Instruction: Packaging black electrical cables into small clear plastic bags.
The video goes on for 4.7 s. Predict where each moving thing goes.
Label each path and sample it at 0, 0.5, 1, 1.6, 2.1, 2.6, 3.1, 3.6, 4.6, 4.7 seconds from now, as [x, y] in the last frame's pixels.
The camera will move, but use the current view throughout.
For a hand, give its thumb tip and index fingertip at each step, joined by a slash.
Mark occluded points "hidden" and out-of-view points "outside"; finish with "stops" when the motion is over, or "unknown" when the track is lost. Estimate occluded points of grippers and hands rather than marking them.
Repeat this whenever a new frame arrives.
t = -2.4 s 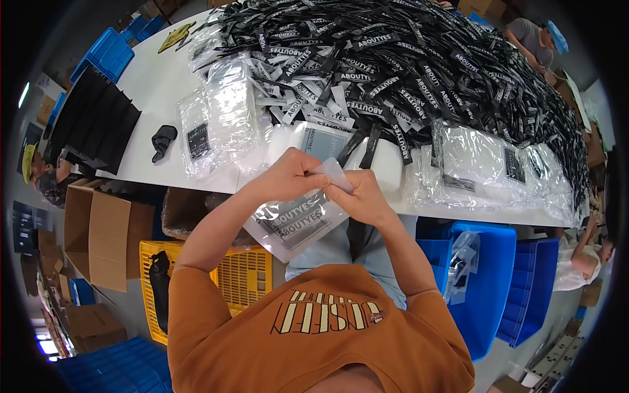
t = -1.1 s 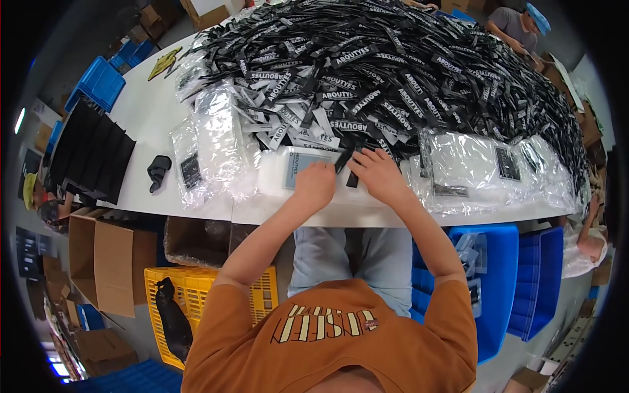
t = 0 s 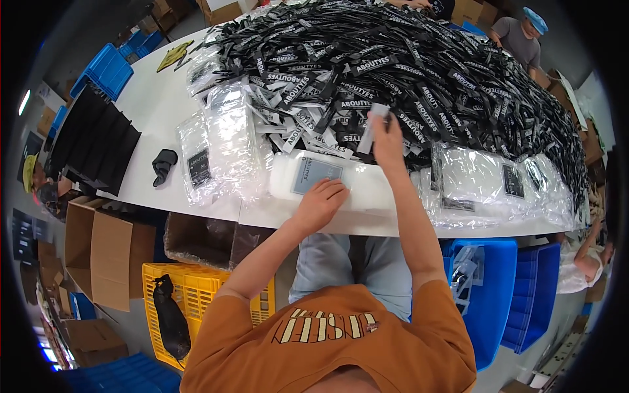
clear plastic bag with grey print: [329, 179] [329, 180] [322, 192] [322, 168] [311, 137] [313, 151] [322, 168] [309, 219] [464, 274] hidden
black and white ABOUTYES label strips: [375, 126] [360, 223] [376, 191] [332, 219] [353, 196] [327, 193] [324, 172] [308, 228] [463, 277] hidden
left hand: [340, 210]/[346, 192] [331, 189]/[337, 177] [337, 218]/[351, 204] [328, 199]/[334, 187] [313, 184]/[336, 160] [319, 192]/[324, 159] [341, 215]/[354, 170] [325, 198]/[318, 197] [290, 214]/[280, 214] [315, 213]/[310, 210]
right hand: [374, 118]/[375, 119] [351, 220]/[355, 218] [359, 195]/[360, 206] [334, 220]/[341, 213] [339, 200]/[350, 189] [324, 209]/[321, 204] [344, 202]/[340, 198] [343, 204]/[341, 207] [483, 248]/[487, 244] [500, 223]/[507, 218]

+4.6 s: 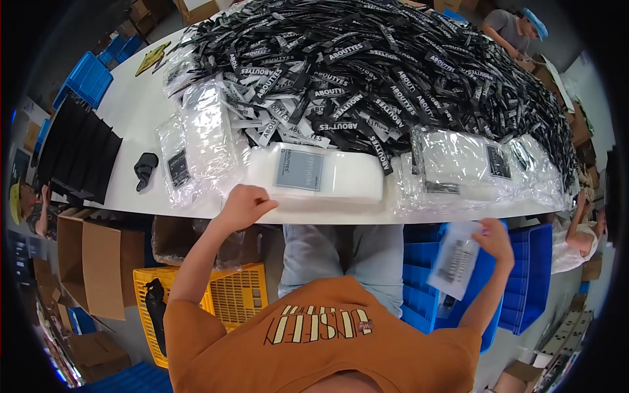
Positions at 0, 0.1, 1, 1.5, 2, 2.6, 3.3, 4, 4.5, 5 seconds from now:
clear plastic bag with grey print: [313, 172] [313, 172] [313, 172] [313, 172] [307, 170] [299, 176] [297, 164] [305, 188] [290, 190] [297, 188]
black and white ABOUTYES label strips: hidden hidden [306, 129] [335, 128] [363, 206] [364, 180] [368, 189] [360, 192] [311, 213] [292, 221]
left hand: [273, 206]/[263, 207] [298, 203]/[293, 201] [332, 204]/[336, 178] [327, 195]/[332, 176] [308, 170]/[310, 165] [314, 199]/[323, 184] [328, 193]/[329, 172] [329, 223]/[338, 209] [294, 206]/[296, 192] [288, 192]/[292, 173]
right hand: [472, 232]/[476, 228] [489, 207]/[496, 201] [310, 135]/[316, 130] [334, 144]/[335, 141] [349, 197]/[356, 199] [344, 188]/[348, 193] [353, 180]/[355, 188] [341, 194]/[344, 207] [305, 218]/[304, 205] [300, 221]/[303, 210]

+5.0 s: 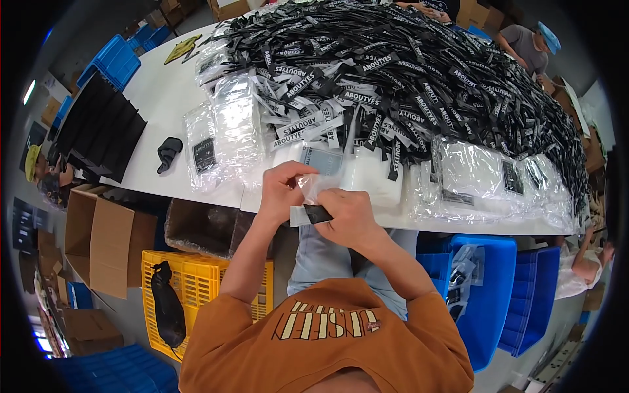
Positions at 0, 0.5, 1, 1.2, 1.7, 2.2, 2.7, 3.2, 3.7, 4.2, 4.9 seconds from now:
clear plastic bag with grey print: [322, 179] [310, 142] [314, 144] [303, 144] [309, 164] [325, 150] [334, 163] [319, 221] [313, 256] [348, 247] hidden
black and white ABOUTYES label strips: [312, 214] [329, 188] [326, 171] [311, 157] [302, 169] [318, 150] [330, 161] [310, 228] [311, 260] hidden hidden
left hand: [310, 186]/[315, 168] [304, 178]/[318, 152] [318, 195]/[335, 174] [323, 190]/[339, 168] [343, 208]/[364, 184] [311, 157]/[315, 150] [320, 163]/[317, 153] [333, 217]/[345, 193] [335, 222]/[332, 227] [345, 235]/[341, 234] [344, 199]/[349, 175]
right hand: [319, 215]/[323, 205] [317, 193]/[328, 182] [323, 183]/[320, 173] [323, 178]/[323, 165] [339, 190]/[338, 188] [346, 189]/[348, 183] [354, 197]/[348, 196] [346, 218]/[339, 210] [341, 231]/[342, 228] [368, 239]/[371, 239] [399, 165]/[405, 154]

